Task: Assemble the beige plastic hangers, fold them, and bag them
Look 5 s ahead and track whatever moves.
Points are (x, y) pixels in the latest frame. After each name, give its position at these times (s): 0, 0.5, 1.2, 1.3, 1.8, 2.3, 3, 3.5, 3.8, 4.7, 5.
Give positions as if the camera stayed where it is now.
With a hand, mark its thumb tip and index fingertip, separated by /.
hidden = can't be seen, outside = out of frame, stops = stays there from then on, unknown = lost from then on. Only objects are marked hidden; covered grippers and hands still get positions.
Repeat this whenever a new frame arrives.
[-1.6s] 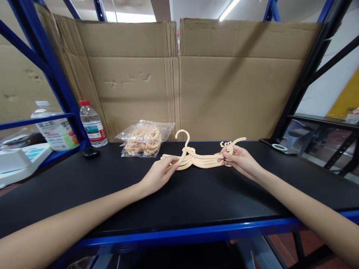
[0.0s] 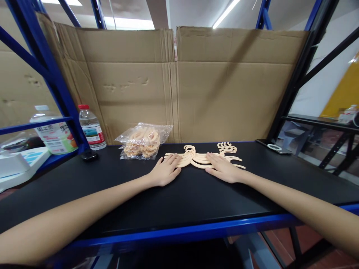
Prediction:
beige hanger end piece: hidden hidden hidden hidden hidden hidden (217, 144) (215, 144) (213, 144) (170, 163) (170, 170)
right hand: (206, 170)/(205, 156) (218, 140)/(226, 143) (211, 146)/(205, 145) (210, 145)/(204, 144) (219, 139)/(214, 140) (232, 136)/(227, 137) (220, 143)/(219, 144) (216, 145)/(217, 147) (216, 145)/(216, 146) (184, 169)/(187, 169) (186, 167)/(185, 173)

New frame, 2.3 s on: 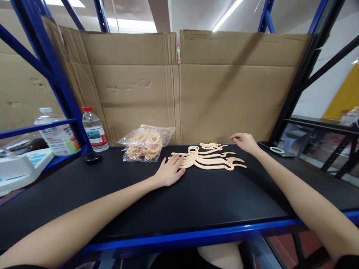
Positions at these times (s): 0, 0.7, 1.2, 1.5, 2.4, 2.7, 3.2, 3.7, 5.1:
beige plastic hanger: (195, 163) (195, 163) (195, 163) (195, 163) hidden hidden (195, 163) (197, 163) (205, 162)
beige hanger end piece: (235, 166) (235, 166) (235, 166) (235, 166) (235, 166) (235, 166) (237, 166) (242, 171) (242, 167)
beige hanger end piece: hidden (219, 146) (217, 146) (215, 146) (174, 167) (173, 173) (165, 158) (157, 163) (158, 164)
left hand: (184, 169)/(184, 156) (173, 172)/(171, 158) (165, 168)/(168, 165) (166, 167)/(168, 167) (184, 174)/(185, 164) (186, 177)/(188, 174) (176, 162)/(173, 167) (174, 169)/(173, 169) (170, 176)/(162, 172)
right hand: (234, 139)/(230, 139) (222, 145)/(221, 147) (218, 147)/(219, 149) (218, 147)/(218, 148) (188, 172)/(190, 173) (190, 171)/(188, 176) (201, 168)/(203, 168) (204, 171)/(199, 163) (205, 165)/(203, 163)

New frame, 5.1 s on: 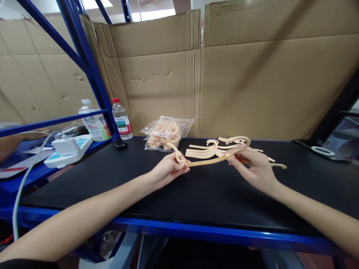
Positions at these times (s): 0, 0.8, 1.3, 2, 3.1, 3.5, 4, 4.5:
beige plastic hanger: (230, 155) (234, 147) (231, 153) (226, 154) (227, 161) stops
beige hanger end piece: (276, 165) (285, 176) (287, 166) (276, 158) (278, 162) stops
beige hanger end piece: (177, 153) (173, 155) (178, 162) (183, 151) (177, 157) stops
beige hanger end piece: hidden hidden hidden hidden (230, 138) (229, 138) (226, 131) (193, 162)
left hand: (189, 166)/(181, 161) (191, 161)/(186, 162) (206, 196)/(212, 179) (205, 183)/(205, 165) (199, 180)/(207, 171) (200, 180)/(207, 172) (202, 175)/(207, 165) (202, 162)/(200, 166)
right hand: (229, 158)/(225, 156) (230, 150)/(230, 151) (224, 158)/(225, 159) (222, 158)/(223, 158) (240, 138)/(237, 138) (235, 138)/(232, 138) (231, 132)/(230, 133) (210, 157)/(209, 160)

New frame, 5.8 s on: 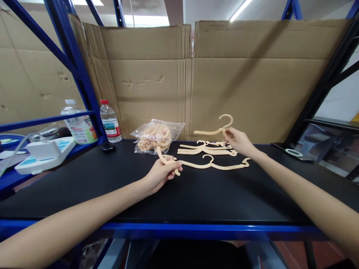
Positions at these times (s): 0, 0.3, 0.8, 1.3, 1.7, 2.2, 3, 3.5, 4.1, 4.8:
beige plastic hanger: (224, 130) (232, 131) (221, 153) (220, 156) (222, 157) (222, 157) (222, 159) (220, 162) (223, 148) (213, 158)
beige hanger end piece: (167, 161) (175, 157) (173, 150) (167, 153) (170, 154) (170, 156) (170, 157) (168, 157) (166, 153) (169, 158)
left hand: (185, 163)/(173, 168) (186, 166)/(177, 167) (182, 160)/(179, 160) (182, 161)/(177, 156) (183, 161)/(179, 160) (185, 165)/(180, 165) (183, 166)/(178, 167) (181, 169)/(174, 166) (189, 173)/(186, 180) (191, 188)/(196, 179)
right hand: (225, 139)/(222, 135) (227, 137)/(225, 140) (219, 156)/(214, 157) (219, 158)/(216, 161) (219, 160)/(217, 165) (219, 161)/(213, 160) (219, 162)/(214, 163) (217, 166)/(214, 171) (220, 150)/(223, 148) (211, 165)/(209, 155)

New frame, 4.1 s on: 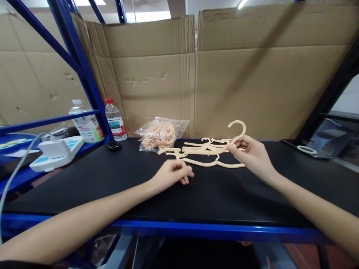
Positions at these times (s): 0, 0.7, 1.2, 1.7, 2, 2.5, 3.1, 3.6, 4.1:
beige plastic hanger: (230, 145) (219, 155) (219, 158) stops
beige hanger end piece: (171, 151) (174, 156) (178, 154) stops
beige hanger end piece: hidden hidden hidden hidden hidden (229, 141) (220, 140) (217, 136) (189, 155)
left hand: (194, 171)/(192, 178) (196, 186)/(202, 177) (195, 184)/(196, 162) (195, 182)/(195, 162) (194, 180)/(194, 161) (195, 181)/(204, 168) (196, 182)/(203, 176) (200, 174)/(204, 168) (199, 167)/(195, 170)
right hand: (227, 147)/(230, 145) (217, 163)/(214, 152) (216, 170)/(219, 157) (215, 167)/(218, 154) (215, 167)/(218, 155) (232, 142)/(228, 142) (223, 139)/(221, 141) (218, 138)/(218, 140) (201, 143)/(201, 145)

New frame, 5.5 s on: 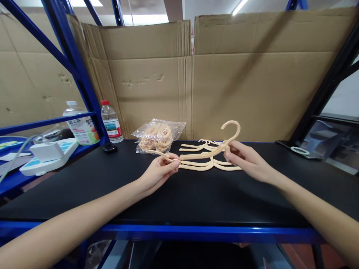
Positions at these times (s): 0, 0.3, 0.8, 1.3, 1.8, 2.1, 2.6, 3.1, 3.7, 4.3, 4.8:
beige plastic hanger: (224, 145) (227, 152) (228, 158) (228, 162) (227, 162) (226, 164) (225, 164) (229, 148) (213, 160) (214, 156) (213, 156)
beige hanger end piece: (164, 155) (168, 155) (169, 155) (169, 156) (168, 156) (168, 156) (165, 158) (170, 161) (173, 157) (175, 155) (175, 155)
left hand: (180, 163)/(178, 161) (181, 164)/(177, 165) (181, 168)/(177, 167) (181, 170)/(177, 168) (181, 171)/(176, 169) (182, 172)/(176, 169) (183, 170)/(174, 168) (195, 199)/(189, 199) (193, 197)/(200, 188) (194, 193)/(197, 170) (204, 192)/(216, 188)
right hand: (226, 153)/(223, 155) (228, 155)/(223, 156) (227, 161)/(221, 161) (227, 165)/(218, 166) (226, 166)/(219, 167) (225, 168)/(218, 168) (225, 167)/(219, 168) (227, 151)/(226, 155) (218, 163)/(215, 163) (214, 169)/(216, 156) (224, 142)/(227, 141)

